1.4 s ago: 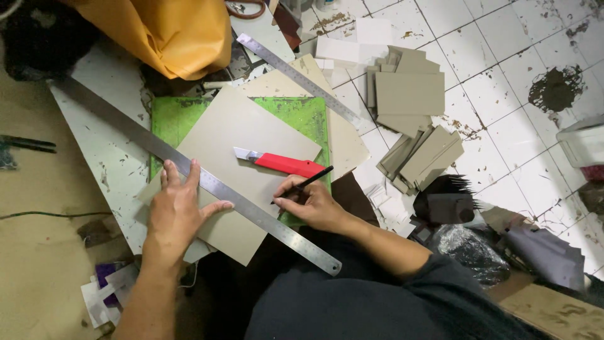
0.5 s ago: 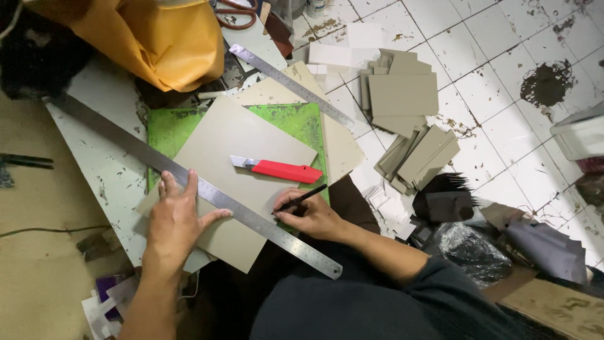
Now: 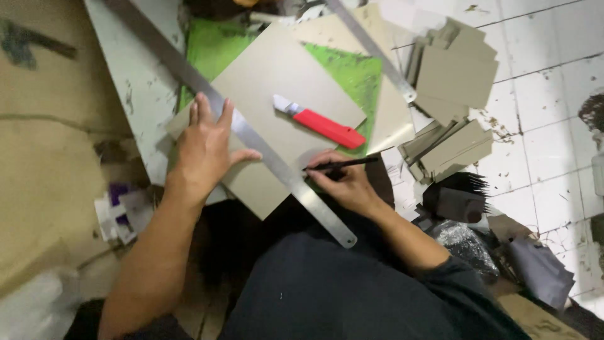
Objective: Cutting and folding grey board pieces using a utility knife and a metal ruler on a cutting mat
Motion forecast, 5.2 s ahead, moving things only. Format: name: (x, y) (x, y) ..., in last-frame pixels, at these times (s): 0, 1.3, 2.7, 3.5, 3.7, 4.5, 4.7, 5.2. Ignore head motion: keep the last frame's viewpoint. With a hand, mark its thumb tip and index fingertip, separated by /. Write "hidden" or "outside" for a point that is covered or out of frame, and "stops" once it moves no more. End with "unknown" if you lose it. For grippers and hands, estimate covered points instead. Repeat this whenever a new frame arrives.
black pen: (342, 164) (338, 168) (254, 73) (254, 72) (253, 73) (304, 38) (353, 0) (331, 5)
long steel ruler: (236, 123) (258, 145) (238, 128) (241, 126) (241, 126) (238, 124) (231, 119) (230, 119)
left hand: (258, 158)/(229, 100) (265, 161)/(230, 100) (264, 164)/(224, 99) (267, 163)/(222, 100) (267, 163)/(222, 100) (266, 162)/(213, 101) (264, 162)/(211, 99) (261, 161)/(208, 100)
right hand: (309, 174)/(308, 165) (302, 173)/(303, 171) (220, 89)/(223, 88) (220, 88)/(222, 89) (219, 90)/(222, 89) (263, 62)/(261, 65) (344, 36)/(367, 58) (299, 3)/outside

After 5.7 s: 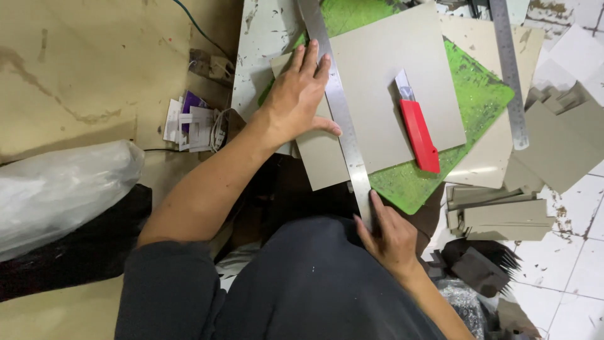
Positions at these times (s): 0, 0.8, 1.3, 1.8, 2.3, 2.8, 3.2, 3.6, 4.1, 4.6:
right hand: (356, 216)/(374, 193) (364, 206)/(382, 181) (363, 208)/(381, 179) (361, 206)/(382, 176) stops

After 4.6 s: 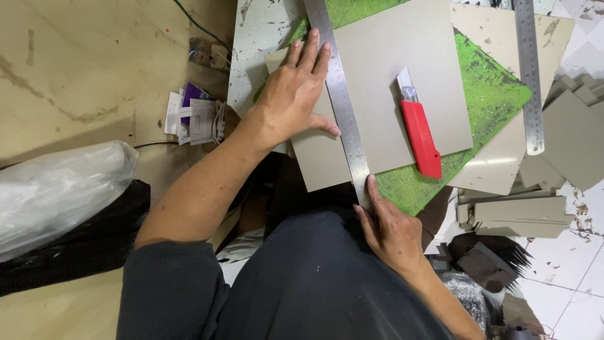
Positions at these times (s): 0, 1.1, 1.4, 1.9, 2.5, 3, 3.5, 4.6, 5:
long steel ruler: (334, 76) (336, 88) (336, 89) (336, 88) (336, 89) (335, 88) (331, 65) (331, 43) (327, 38)
right hand: (357, 209)/(372, 178) (356, 209)/(371, 180) (358, 208)/(372, 179) (358, 208)/(372, 179) (357, 209)/(371, 179) (358, 208)/(370, 178) (357, 206)/(371, 178) (357, 193)/(367, 171) (358, 193)/(367, 171)

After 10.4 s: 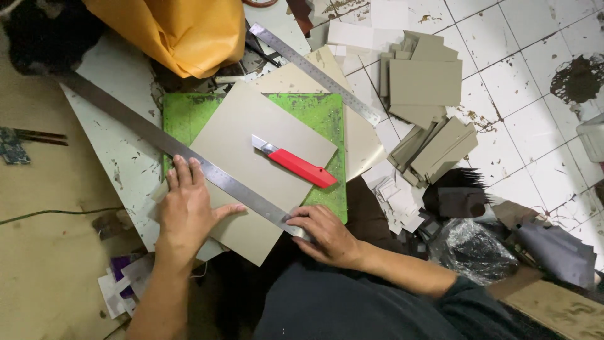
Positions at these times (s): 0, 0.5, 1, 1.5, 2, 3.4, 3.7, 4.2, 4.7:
long steel ruler: (186, 155) (187, 155) (189, 156) (189, 155) (188, 158) (206, 169) (211, 172) stops

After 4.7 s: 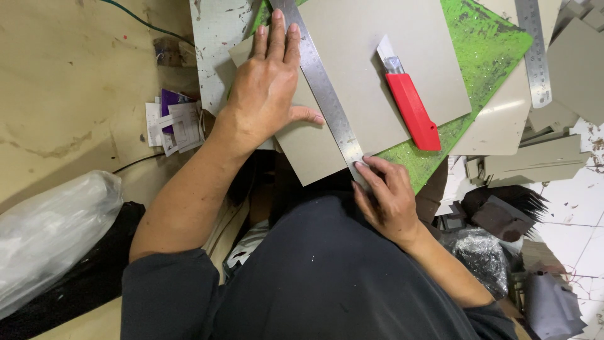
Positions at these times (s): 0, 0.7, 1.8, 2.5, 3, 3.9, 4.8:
long steel ruler: (308, 59) (300, 42) (300, 36) (306, 56) stops

